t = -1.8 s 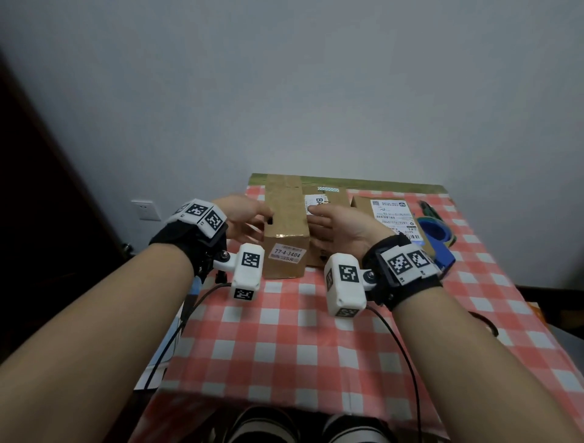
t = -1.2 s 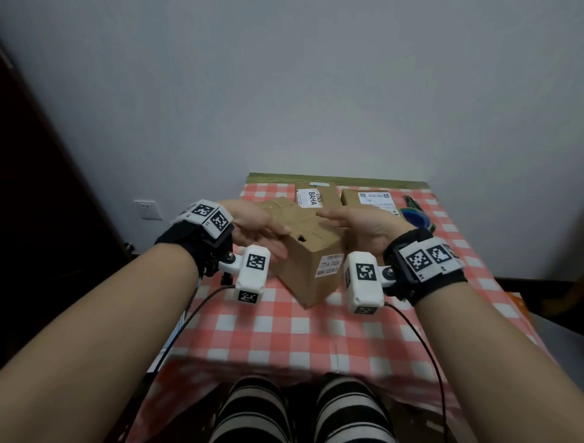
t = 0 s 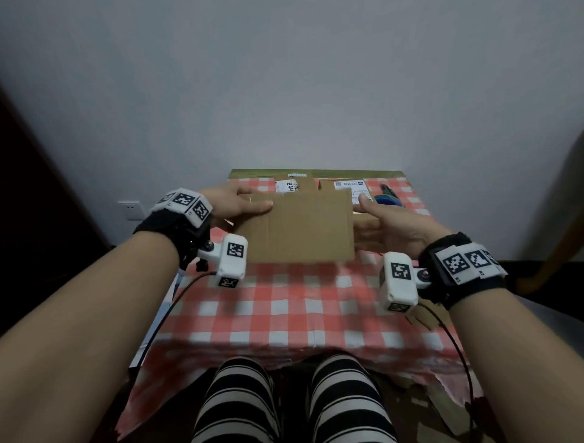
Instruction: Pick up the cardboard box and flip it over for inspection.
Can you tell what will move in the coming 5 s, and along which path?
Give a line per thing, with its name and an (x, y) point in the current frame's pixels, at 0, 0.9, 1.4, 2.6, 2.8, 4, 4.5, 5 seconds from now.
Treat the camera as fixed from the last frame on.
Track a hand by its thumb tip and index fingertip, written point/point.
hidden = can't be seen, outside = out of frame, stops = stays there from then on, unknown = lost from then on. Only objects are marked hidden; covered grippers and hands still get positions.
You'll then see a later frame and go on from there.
taped cardboard box with a small hole: (297, 227) (323, 200) (324, 187) (305, 222) (305, 237) (306, 227) (298, 246) (305, 247)
left hand: (275, 204)/(269, 201) (269, 184)/(268, 185) (270, 162)/(269, 166) (265, 216)/(262, 188) (254, 241)/(274, 189) (255, 210)/(255, 225) (246, 245)/(265, 208) (313, 236)/(311, 206)
right hand: (355, 199)/(344, 213) (374, 210)/(371, 221) (376, 199)/(371, 218) (351, 217)/(355, 210) (352, 249)/(348, 216) (346, 224)/(357, 207) (363, 241)/(352, 224) (405, 269)/(403, 269)

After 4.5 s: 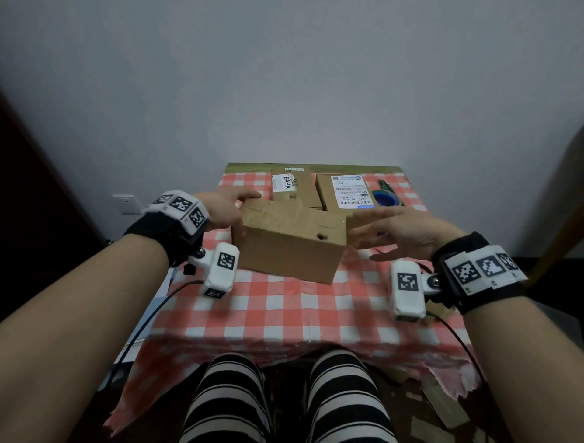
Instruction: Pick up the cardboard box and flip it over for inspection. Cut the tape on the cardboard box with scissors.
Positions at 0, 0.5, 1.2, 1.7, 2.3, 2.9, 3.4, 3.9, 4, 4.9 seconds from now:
taped cardboard box with a small hole: (293, 240) (302, 241) (299, 237) (279, 242) stops
black-handled scissors: (400, 263) (401, 264) (397, 266) (394, 257) (362, 237) (337, 231) (323, 234) (322, 230) (323, 228) (326, 220)
left hand: (241, 239)/(260, 202) (309, 231)/(307, 200) (297, 244)/(297, 204) (280, 251)/(276, 207) (282, 251)/(296, 206) (283, 249)/(294, 205) (282, 249)/(294, 205) (280, 247)/(293, 205) (280, 247)/(292, 206) (292, 238)/(303, 209)
right hand: (359, 235)/(349, 218) (401, 264)/(399, 264) (390, 272)/(404, 267) (382, 256)/(387, 251) (339, 221)/(342, 234) (330, 227)/(328, 228) (316, 226)/(315, 227) (318, 226)/(318, 226) (322, 223)/(320, 224) (326, 214)/(323, 217)

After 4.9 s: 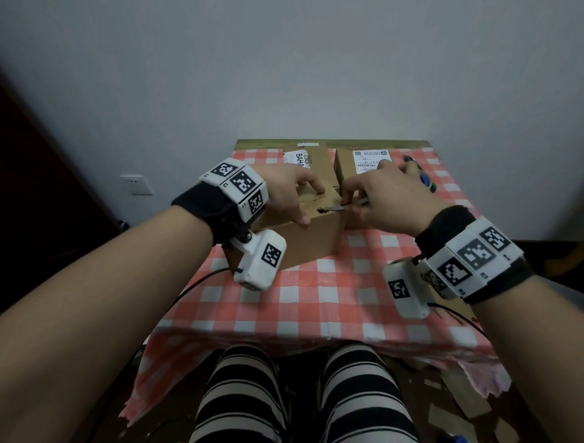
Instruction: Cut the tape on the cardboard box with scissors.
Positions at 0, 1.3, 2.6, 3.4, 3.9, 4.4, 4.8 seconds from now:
taped cardboard box with a small hole: (296, 230) (293, 232) (293, 231) (291, 232) (291, 232) (294, 229) (276, 241)
black-handled scissors: (351, 205) (342, 212) (344, 214) (344, 213) (345, 212) (379, 217) (363, 218)
left hand: (310, 224)/(321, 191) (306, 228)/(325, 192) (300, 233)/(324, 195) (301, 232)/(323, 194) (301, 232)/(322, 198) (305, 232)/(316, 206) (297, 220)/(303, 176)
right hand: (350, 197)/(346, 200) (345, 205)/(345, 205) (344, 212)/(343, 215) (336, 213)/(334, 216) (336, 212)/(332, 216) (355, 191)/(355, 207) (345, 197)/(332, 198)

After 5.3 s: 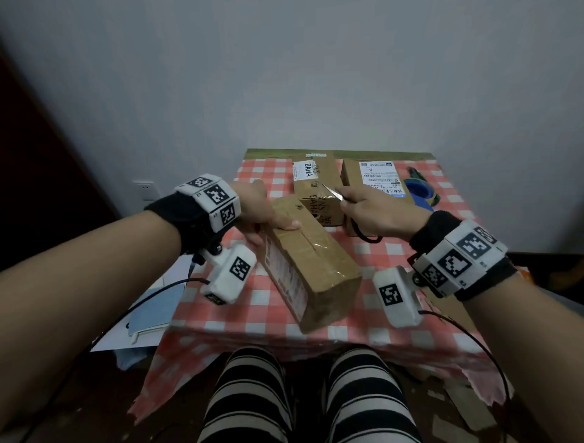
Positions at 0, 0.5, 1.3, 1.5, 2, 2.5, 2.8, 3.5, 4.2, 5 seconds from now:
taped cardboard box with a small hole: (308, 262) (307, 266) (334, 256) (332, 255) (325, 253) (328, 254) (331, 253) (330, 253) (336, 261) (339, 261)
black-handled scissors: (352, 212) (352, 211) (332, 219) (329, 217) (320, 216) (312, 216) (324, 216) (319, 214) (315, 219) (332, 222)
left hand: (298, 228)/(266, 217) (289, 248)/(297, 214) (303, 256)/(301, 220) (303, 257)/(300, 219) (307, 256)/(303, 217) (308, 251)/(303, 217) (306, 249)/(303, 216) (308, 250)/(305, 217) (311, 259)/(310, 224) (302, 260)/(306, 229)
right hand: (341, 199)/(335, 204) (337, 201)/(327, 192) (329, 217)/(318, 217) (331, 211)/(313, 215) (315, 201)/(315, 209) (318, 209)/(312, 211) (320, 211)/(310, 208) (325, 206)/(311, 205) (325, 207)/(307, 210) (328, 222)/(313, 220)

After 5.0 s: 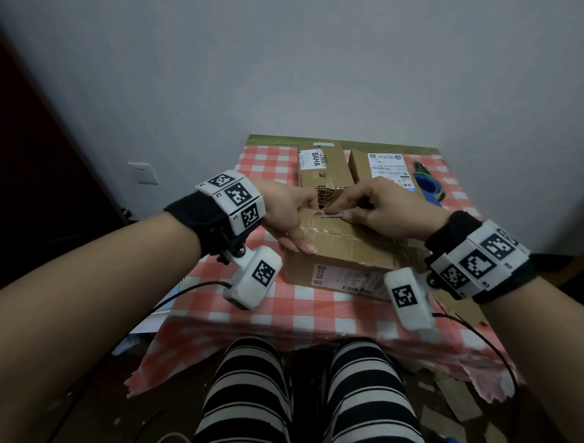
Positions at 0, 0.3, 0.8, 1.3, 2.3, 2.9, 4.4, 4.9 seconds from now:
black-handled scissors: (343, 214) (344, 214) (329, 215) (346, 212) (355, 210) (355, 209) (329, 224) (326, 222)
left hand: (312, 251)/(316, 220) (312, 250)/(317, 219) (311, 251)/(317, 219) (312, 251)/(317, 219) (322, 215)/(318, 214) (315, 214)/(319, 211) (306, 257)/(319, 235) (303, 253)/(313, 246)
right hand: (339, 214)/(324, 210) (338, 214)/(321, 211) (336, 213)/(324, 207) (342, 212)/(326, 210) (362, 208)/(344, 202) (358, 206)/(343, 201) (341, 216)/(331, 217) (323, 224)/(322, 220)

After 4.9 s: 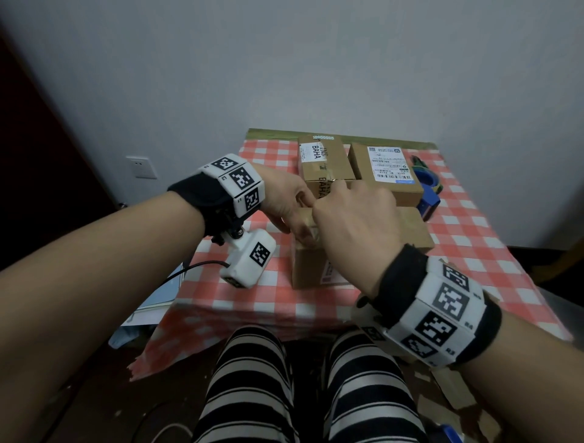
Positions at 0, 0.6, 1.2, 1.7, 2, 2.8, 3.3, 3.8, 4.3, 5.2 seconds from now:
black-handled scissors: (329, 211) (324, 209) (342, 209) (345, 208) (344, 203) (338, 206) (327, 209) (338, 211) (347, 214) (347, 214)
right hand: (327, 211)/(325, 208) (337, 207)/(332, 212) (341, 207)/(329, 203) (343, 207)/(331, 204) (350, 193)/(333, 198) (344, 196)/(328, 200) (333, 189)/(332, 195) (349, 207)/(334, 209) (343, 211)/(332, 208) (346, 207)/(342, 212)

